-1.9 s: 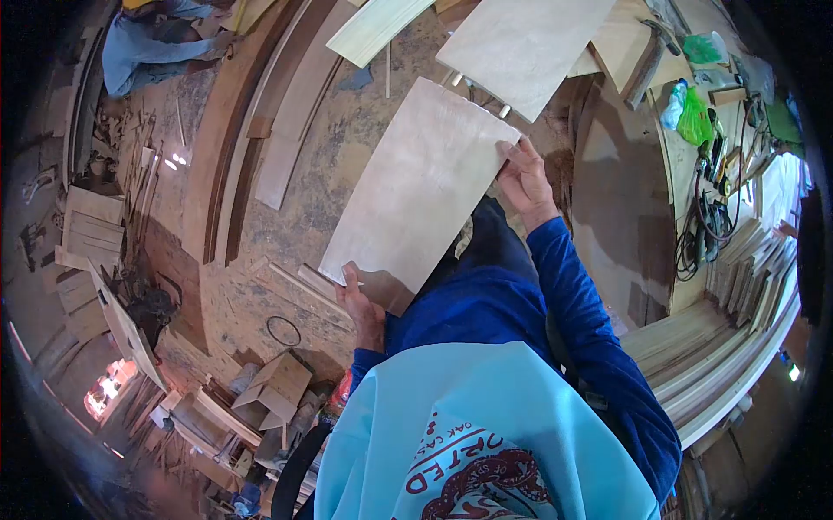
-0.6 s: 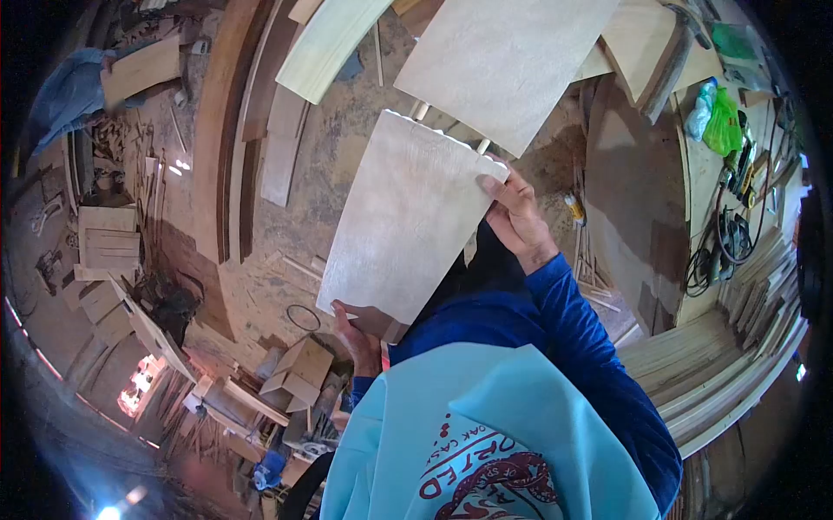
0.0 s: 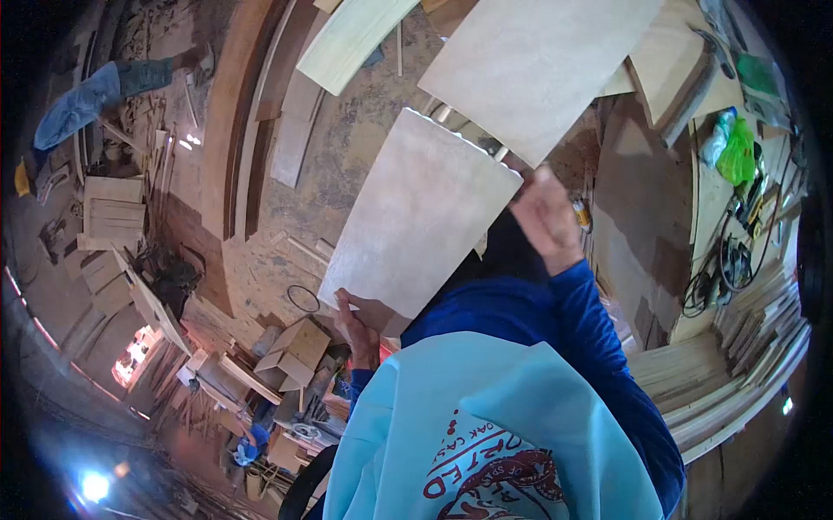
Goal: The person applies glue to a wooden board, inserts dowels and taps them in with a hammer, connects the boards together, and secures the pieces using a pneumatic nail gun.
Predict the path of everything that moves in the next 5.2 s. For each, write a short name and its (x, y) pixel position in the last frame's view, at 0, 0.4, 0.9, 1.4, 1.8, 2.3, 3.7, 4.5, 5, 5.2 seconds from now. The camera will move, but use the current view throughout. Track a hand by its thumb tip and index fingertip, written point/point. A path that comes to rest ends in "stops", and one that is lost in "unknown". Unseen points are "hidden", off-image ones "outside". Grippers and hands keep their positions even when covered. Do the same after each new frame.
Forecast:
short wide wooden board: (414, 218) (416, 218) (420, 210) (416, 218) (411, 222) (405, 227) (419, 213) (423, 206) (427, 205) (433, 203)
long wide wooden board: (540, 62) (543, 56) (547, 53) (548, 56) (542, 68) (542, 70) (547, 52) (549, 49) (542, 48) (528, 76)
left hand: (335, 297)/(348, 288) (332, 294)/(343, 288) (335, 285)/(347, 282) (337, 286)/(344, 265) unknown
right hand: (543, 167)/(518, 151) (565, 126)/(541, 116) (566, 109)/(551, 102) (559, 113)/(543, 104) (566, 110)/(528, 114) (565, 112)/(528, 114) (569, 110)/(530, 114) (565, 102)/(545, 98) (567, 80)/(566, 83) (570, 85)/(566, 88)

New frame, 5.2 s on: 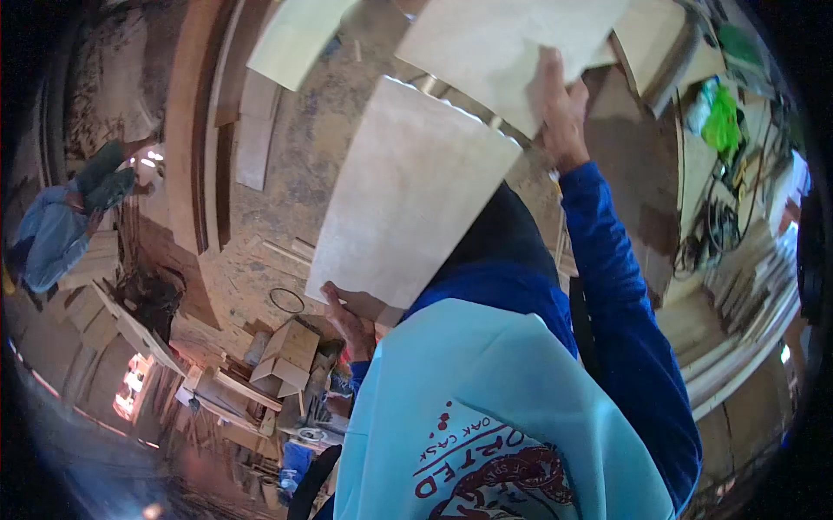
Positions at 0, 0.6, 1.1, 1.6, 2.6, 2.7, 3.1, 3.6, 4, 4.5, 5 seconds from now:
short wide wooden board: (410, 192) (407, 190) (408, 196) (410, 192) (411, 193) (414, 192) (415, 187) (414, 182) (415, 185) (430, 162) (455, 101)
long wide wooden board: (508, 49) (508, 53) (517, 48) (515, 47) (544, 4) (544, 4) (528, 1) (513, 5) (510, 9) outside outside
left hand: (330, 286)/(340, 276) (327, 291)/(338, 287) (323, 288)/(335, 287) (329, 287)/(340, 284) (361, 180)/(347, 138) (362, 173)/(347, 132) (362, 167)/(348, 126) (358, 162)/(352, 123) (358, 161)/(351, 121) (378, 129)/(367, 94) (424, 39)/(399, 40)
right hand: (553, 57)/(546, 60) (552, 57)/(541, 56) (555, 57)/(544, 56) (559, 105)/(528, 91) (612, 111)/(610, 105) (601, 27)/(619, 11) (581, 1)/outside outside outside (569, 19)/outside outside

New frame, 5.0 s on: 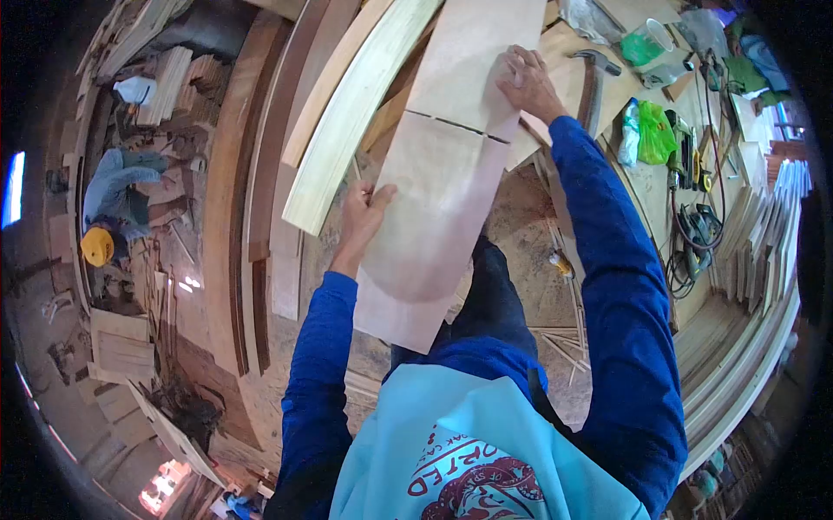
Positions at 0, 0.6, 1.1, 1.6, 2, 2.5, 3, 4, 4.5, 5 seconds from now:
short wide wooden board: (427, 227) (420, 216) (423, 220) (431, 230) (432, 221) (435, 213) (431, 193) stops
long wide wooden board: (475, 58) (491, 30) outside (483, 0) outside outside outside stops
claw hammer: (592, 96) (592, 96) (592, 96) (592, 96) (592, 96) (592, 96) (592, 96) (513, 259) (429, 399) (442, 320)
left hand: (394, 190)/(379, 193) (392, 174)/(378, 184) (349, 304)/(370, 290) (353, 308)/(379, 291) (345, 324)/(367, 297) (351, 297)/(366, 275) (495, 194)/(492, 174) (511, 298)/(494, 289) (447, 410)/(421, 408) (466, 354)/(429, 350)
right hand: (499, 81)/(507, 57) (504, 40)/(506, 20) (474, 18)/outside (472, 17)/outside unknown

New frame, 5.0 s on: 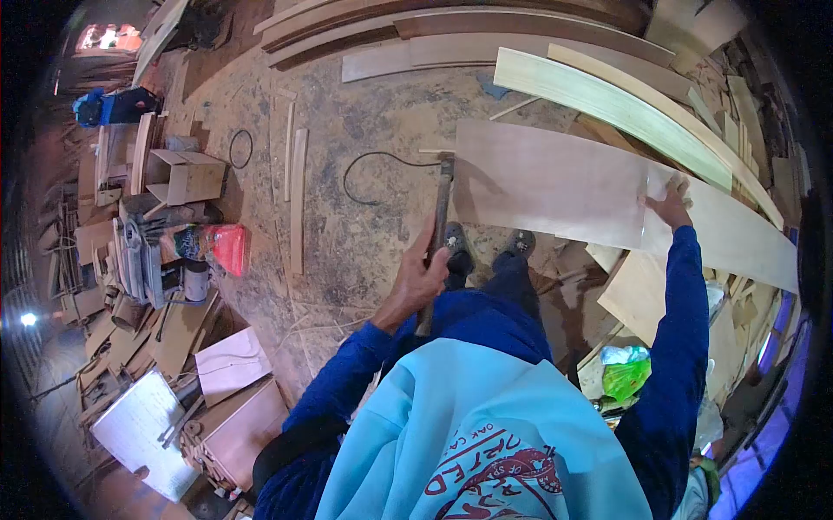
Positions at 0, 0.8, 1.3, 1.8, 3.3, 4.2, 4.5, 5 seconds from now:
claw hammer: (440, 221) (449, 195) (442, 245) (418, 223) (674, 239) (631, 295) (645, 298) (645, 298)
left hand: (442, 253)/(429, 215) (455, 221)/(446, 185) (448, 280)/(433, 246) (421, 257)/(407, 213) (654, 280)/(690, 274) (588, 283)/(585, 273) (488, 116)/(494, 113) (464, 116)/(472, 112)

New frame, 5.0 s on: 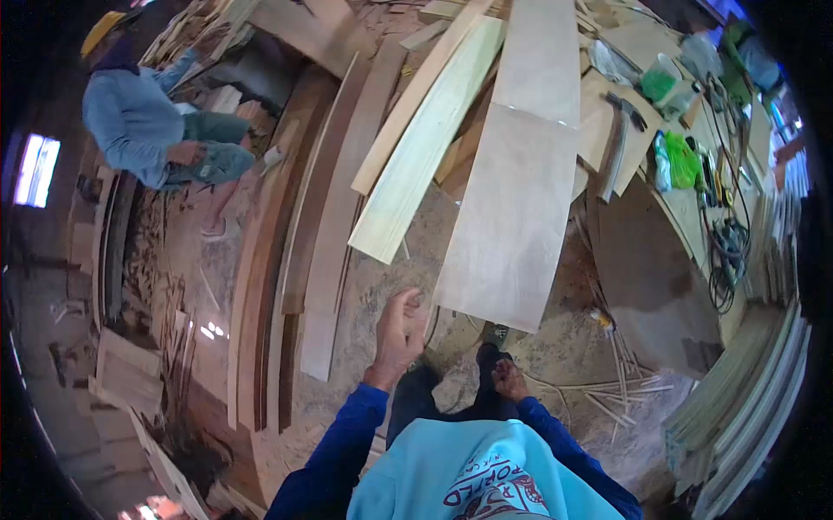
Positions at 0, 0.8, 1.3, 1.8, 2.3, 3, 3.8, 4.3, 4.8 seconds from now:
short wide wooden board: (512, 214) (534, 239) (515, 210) stops
pale yellow-green plank: (427, 136) (427, 136) (427, 136) (427, 136) (427, 136) (450, 107) (433, 104) (450, 120) (456, 150)
left hand: (418, 313)/(414, 301) (453, 305)/(433, 283) (446, 304)/(422, 275) (368, 274)/(357, 255) (396, 199)/(382, 171) (436, 165)/(411, 129) (422, 144)/(402, 116) (426, 117)/(404, 103) (459, 97)/(436, 73)
right hand: (489, 378)/(491, 373) (476, 312)/(477, 303) (470, 301)/(474, 294) (476, 297)/(481, 292) (504, 370)/(502, 367) (585, 293)/(579, 287) (555, 232)/(555, 226) (443, 143)/(445, 133) (553, 153)/(578, 131)

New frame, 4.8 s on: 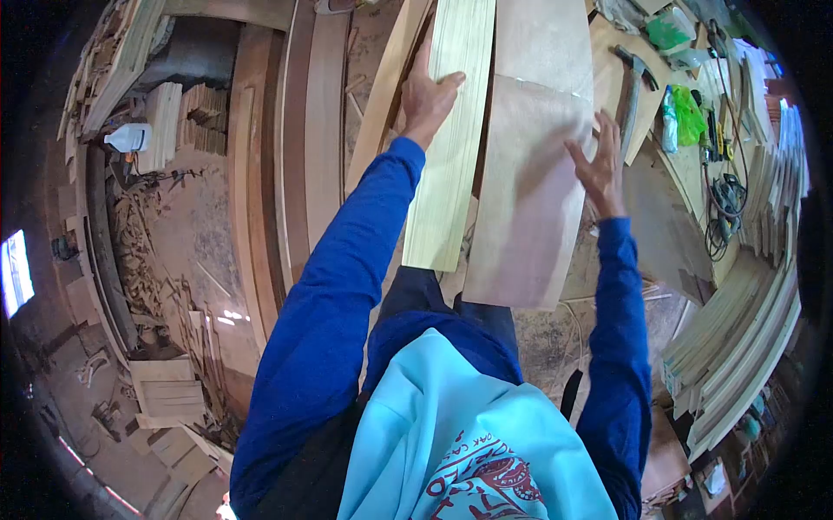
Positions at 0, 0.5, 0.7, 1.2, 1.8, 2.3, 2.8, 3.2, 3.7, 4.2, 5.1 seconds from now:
claw hammer: (631, 104) (631, 104) (631, 104) (631, 104) (631, 104) (631, 104) (630, 106) (641, 118) (640, 175) (639, 170) (627, 168)
pale yellow-green plank: (453, 117) (456, 134) (456, 139) (454, 145) (452, 150) (453, 126) (452, 114) (454, 116) (451, 122) (449, 118) (449, 127)
left hand: (462, 76)/(426, 43) (467, 77)/(431, 50) (482, 79)/(451, 44) (477, 77)/(458, 47) (475, 79)/(452, 46) (471, 82)/(437, 43) (478, 80)/(443, 45) (474, 78)/(437, 45) (476, 77)/(442, 46) (480, 77)/(445, 41) (476, 78)/(438, 41)
right hand: (571, 138)/(599, 114) (548, 110)/(590, 75) (551, 119)/(587, 81) (552, 120)/(587, 80) (552, 120)/(588, 77) (569, 108)/(600, 79) (617, 117)/(636, 124) (637, 132)/(635, 138) (649, 184)/(631, 179) (630, 183)/(628, 193) (620, 175)/(616, 188)

